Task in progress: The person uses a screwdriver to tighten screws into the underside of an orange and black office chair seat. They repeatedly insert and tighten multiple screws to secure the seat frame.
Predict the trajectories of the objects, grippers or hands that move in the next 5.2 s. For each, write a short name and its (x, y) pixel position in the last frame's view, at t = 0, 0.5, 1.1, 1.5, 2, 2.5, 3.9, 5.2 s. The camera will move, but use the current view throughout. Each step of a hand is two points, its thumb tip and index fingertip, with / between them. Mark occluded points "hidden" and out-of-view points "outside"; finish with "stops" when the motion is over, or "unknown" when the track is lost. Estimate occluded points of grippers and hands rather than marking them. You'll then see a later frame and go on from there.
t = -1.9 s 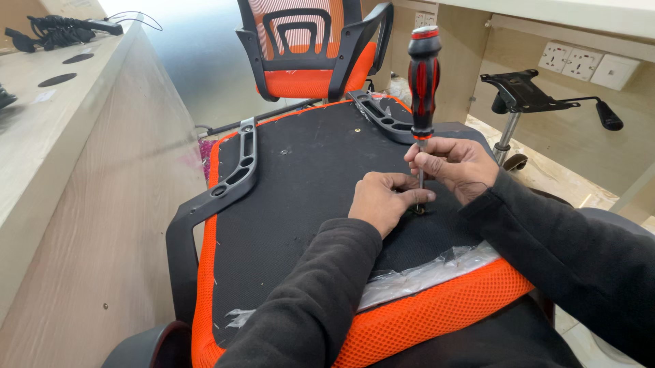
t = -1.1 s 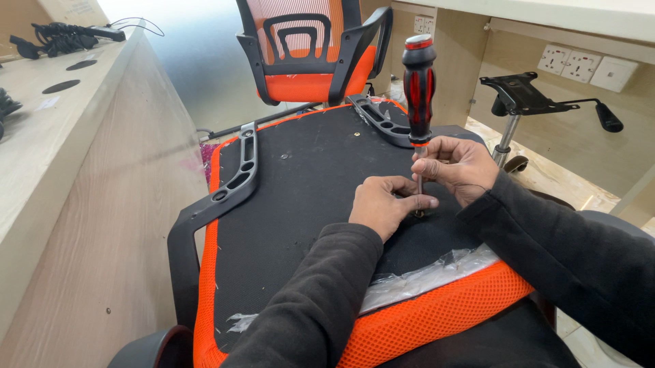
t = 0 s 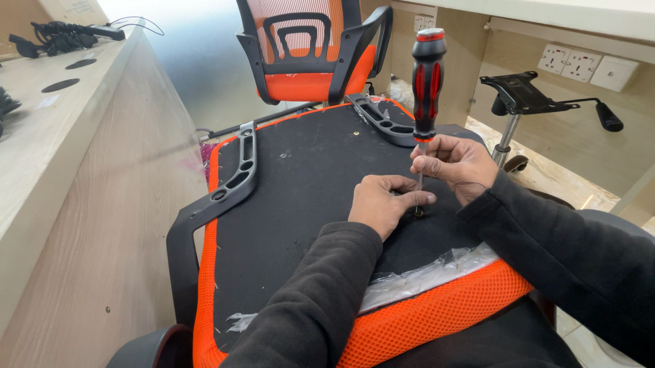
left hand: (430, 199)/(419, 190) (428, 196)/(420, 187) (430, 202)/(419, 192) (429, 200)/(423, 192) (429, 193)/(426, 182) (430, 201)/(416, 194) (429, 194)/(426, 184) (429, 184)/(423, 169)

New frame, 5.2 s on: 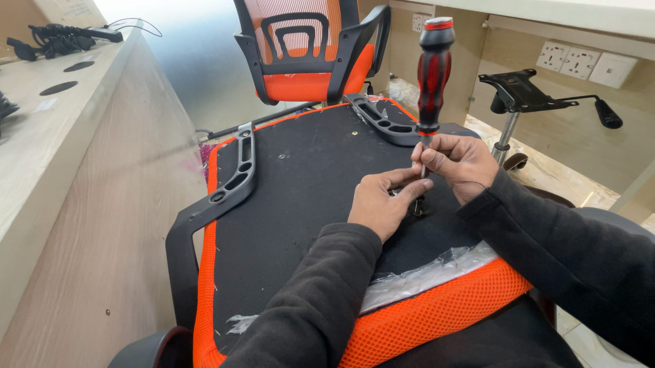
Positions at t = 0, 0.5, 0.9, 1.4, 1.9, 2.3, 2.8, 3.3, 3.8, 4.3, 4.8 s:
red and black screwdriver: (429, 112) (415, 116) (423, 112) (428, 112) (424, 113) (423, 112) (423, 114) (428, 113) (433, 113) stops
left hand: (428, 183)/(421, 169) (430, 191)/(419, 179) (426, 188)/(422, 178) (427, 187)/(425, 178) (433, 191)/(423, 181) (426, 187)/(424, 178) (432, 188)/(425, 179) (430, 189)/(424, 178) (430, 190)/(430, 179) (433, 191)/(424, 181) (439, 189)/(431, 186)
right hand: (427, 152)/(420, 155) (422, 157)/(419, 153) (424, 154)/(417, 155) (426, 151)/(417, 162) (423, 158)/(418, 157) (421, 156)/(414, 153) (425, 155)/(417, 164) (423, 156)/(426, 153) (430, 148)/(419, 162) (444, 123)/(415, 124) (452, 113)/(423, 119)

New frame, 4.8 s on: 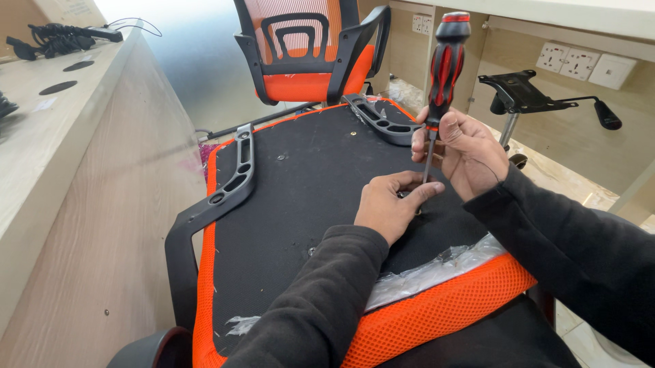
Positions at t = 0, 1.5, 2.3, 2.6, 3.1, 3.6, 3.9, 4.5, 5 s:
red and black screwdriver: (436, 110) (384, 234) stops
small silver screw: (419, 210) hidden hidden hidden (403, 164) (448, 177) (429, 168) (422, 202) (419, 205)
left hand: (439, 189)/(431, 186) (386, 169)/(384, 173) (377, 179)/(380, 163) (391, 173)/(398, 171) (361, 154)/(373, 154) (382, 169)/(395, 169) (400, 191)/(408, 200) (404, 193)/(399, 198) (401, 187)/(401, 196)
right hand: (452, 112)/(423, 119) (394, 233)/(391, 225) (390, 208)/(388, 207) (391, 194)/(387, 198) (416, 164)/(416, 180) (434, 180)/(465, 184) (428, 177)/(446, 173) (426, 207)/(418, 201) (416, 216)/(421, 207)

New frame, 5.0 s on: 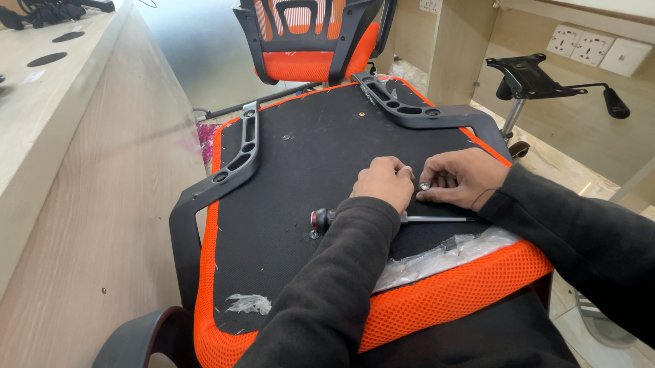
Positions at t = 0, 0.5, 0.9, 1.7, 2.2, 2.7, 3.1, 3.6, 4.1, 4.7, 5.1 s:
left hand: (408, 169)/(407, 177) (403, 164)/(401, 170) (401, 162)/(401, 167) (397, 158)/(403, 164) (399, 158)/(402, 163) (399, 158)/(403, 164) (401, 159)/(404, 163) (401, 158)/(403, 164) (401, 159)/(404, 164) (401, 156)/(403, 162) (399, 156)/(399, 158)
right hand: (421, 199)/(426, 190) (416, 200)/(426, 192) (420, 200)/(422, 191) (415, 207)/(428, 190) (424, 196)/(415, 189) (421, 199)/(421, 187) (426, 195)/(416, 184) (427, 200)/(410, 179) (425, 198)/(419, 188) (425, 200)/(412, 185) (420, 200)/(421, 187)

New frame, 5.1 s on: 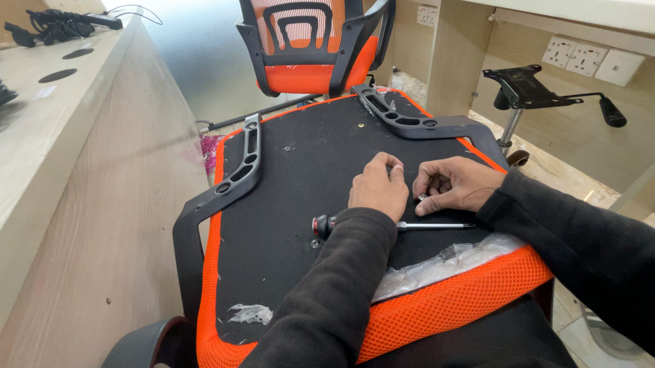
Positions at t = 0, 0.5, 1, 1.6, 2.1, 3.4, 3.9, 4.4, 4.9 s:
red and black screwdriver: (395, 226) (395, 226) (395, 226) (395, 226) (393, 226) (443, 117) (441, 116) (429, 117) (428, 119)
left hand: (398, 168)/(398, 170) (397, 166)/(396, 168) (396, 167)/(395, 167) (398, 165)/(397, 165) (372, 141)/(374, 144) (429, 209)/(419, 192) (432, 208)/(424, 195) (430, 194)/(422, 188) (430, 189)/(433, 180)
right hand: (420, 211)/(421, 198) (420, 210)/(422, 198) (418, 207)/(424, 198) (420, 207)/(423, 200) (403, 254)/(396, 237) (434, 157)/(426, 148) (429, 158)/(425, 148) (422, 164)/(417, 161) (428, 159)/(417, 160)

